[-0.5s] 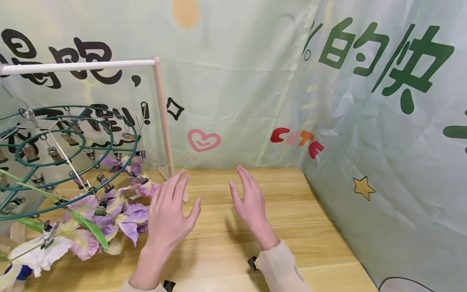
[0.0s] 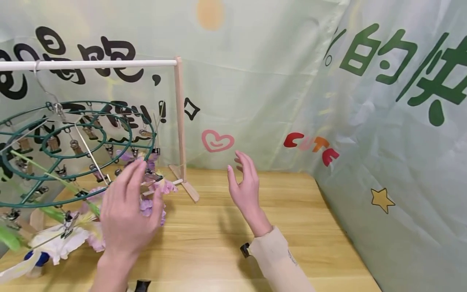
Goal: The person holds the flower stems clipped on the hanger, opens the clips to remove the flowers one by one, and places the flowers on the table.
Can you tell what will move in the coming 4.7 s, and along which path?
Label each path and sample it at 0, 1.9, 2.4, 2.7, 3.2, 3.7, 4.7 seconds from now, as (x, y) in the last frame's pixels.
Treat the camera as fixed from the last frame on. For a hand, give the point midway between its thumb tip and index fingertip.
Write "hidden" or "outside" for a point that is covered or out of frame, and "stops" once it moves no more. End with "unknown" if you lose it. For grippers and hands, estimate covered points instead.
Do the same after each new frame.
wooden rack with white top bar: (73, 65) (49, 64) (52, 64) (52, 65) (58, 66) (94, 67) (175, 71)
round green clip hanger: (69, 146) (66, 148) (71, 147) (68, 147) (75, 147) (105, 144) (170, 136)
blue tulip with green stem: (35, 255) (0, 229) (0, 229) outside (9, 226) (46, 212) (111, 183)
white iris flower: (60, 242) (58, 238) (68, 235) (60, 242) (69, 238) (91, 228) (148, 209)
right hand: (235, 159) (184, 114) (185, 116) (185, 116) (192, 119) (212, 122) (266, 129)

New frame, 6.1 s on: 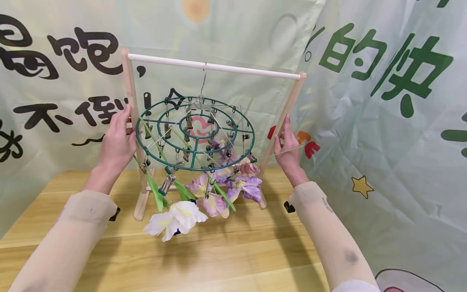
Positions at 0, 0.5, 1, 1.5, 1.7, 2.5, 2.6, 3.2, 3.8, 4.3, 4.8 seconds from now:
blue tulip with green stem: (153, 185) (153, 183) (153, 182) (151, 183) (150, 182) (144, 181) stops
white iris flower: (177, 219) (180, 217) (176, 216) (176, 216) (176, 218) (183, 204) stops
left hand: (134, 117) (135, 116) (130, 117) (129, 118) (128, 118) (124, 130) (123, 134) (121, 160) (120, 169) (124, 169) (133, 169)
right hand: (285, 125) (285, 125) (282, 125) (282, 126) (282, 127) (289, 139) (290, 142) (297, 154) (282, 165) (235, 192) (192, 213)

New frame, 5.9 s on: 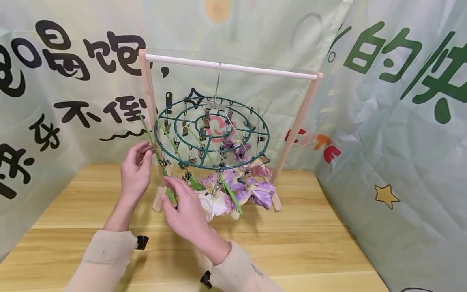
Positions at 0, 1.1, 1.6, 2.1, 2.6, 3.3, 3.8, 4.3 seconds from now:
blue tulip with green stem: (166, 183) (157, 165) (164, 183) (163, 185) (163, 184) (160, 185) (155, 189) (142, 198)
left hand: (152, 147) (154, 149) (156, 151) (157, 151) (158, 151) (155, 151) (150, 152) (141, 160)
right hand: (165, 186) (171, 166) (170, 166) (170, 168) (172, 169) (173, 171) (174, 171) (178, 174)

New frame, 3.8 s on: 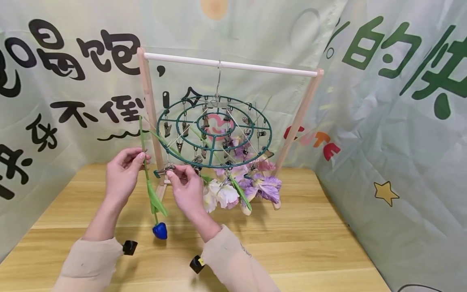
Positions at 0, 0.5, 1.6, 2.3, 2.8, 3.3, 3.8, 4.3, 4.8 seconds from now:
blue tulip with green stem: (151, 190) (138, 199) (117, 226) (116, 231) (116, 233) (117, 234) (118, 233) (114, 236) (111, 238)
left hand: (147, 152) (138, 160) (131, 184) (131, 196) (130, 200) (131, 203) (131, 205) (132, 205) (141, 196)
right hand: (171, 170) (175, 174) (182, 177) (181, 177) (181, 178) (181, 178) (180, 176) (177, 174) (175, 175)

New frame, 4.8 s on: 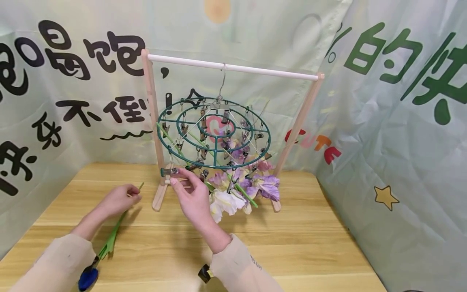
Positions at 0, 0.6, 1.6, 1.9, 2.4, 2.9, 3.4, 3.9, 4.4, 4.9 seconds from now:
white iris flower: (225, 203) (225, 203) (225, 203) (225, 203) (225, 203) (193, 207) stops
left hand: (142, 195) (153, 176) (170, 180) (175, 178) (177, 169) (179, 169) (181, 170) stops
right hand: (177, 175) (176, 181) (197, 185) (200, 183) (197, 177) (196, 176) (197, 176) (198, 176) (199, 175) (201, 174)

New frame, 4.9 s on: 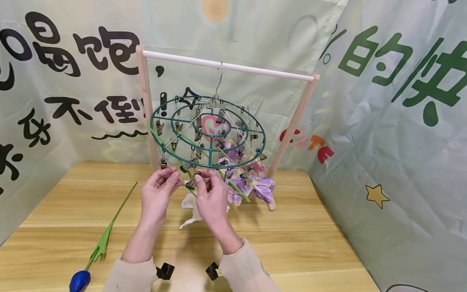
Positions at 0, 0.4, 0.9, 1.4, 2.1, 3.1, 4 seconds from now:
white iris flower: (191, 208) (190, 209) (192, 217) (187, 223) (194, 217) (201, 220) (189, 235)
left hand: (179, 173) (179, 175) (177, 180) (179, 184) (186, 182) (191, 181) (176, 190)

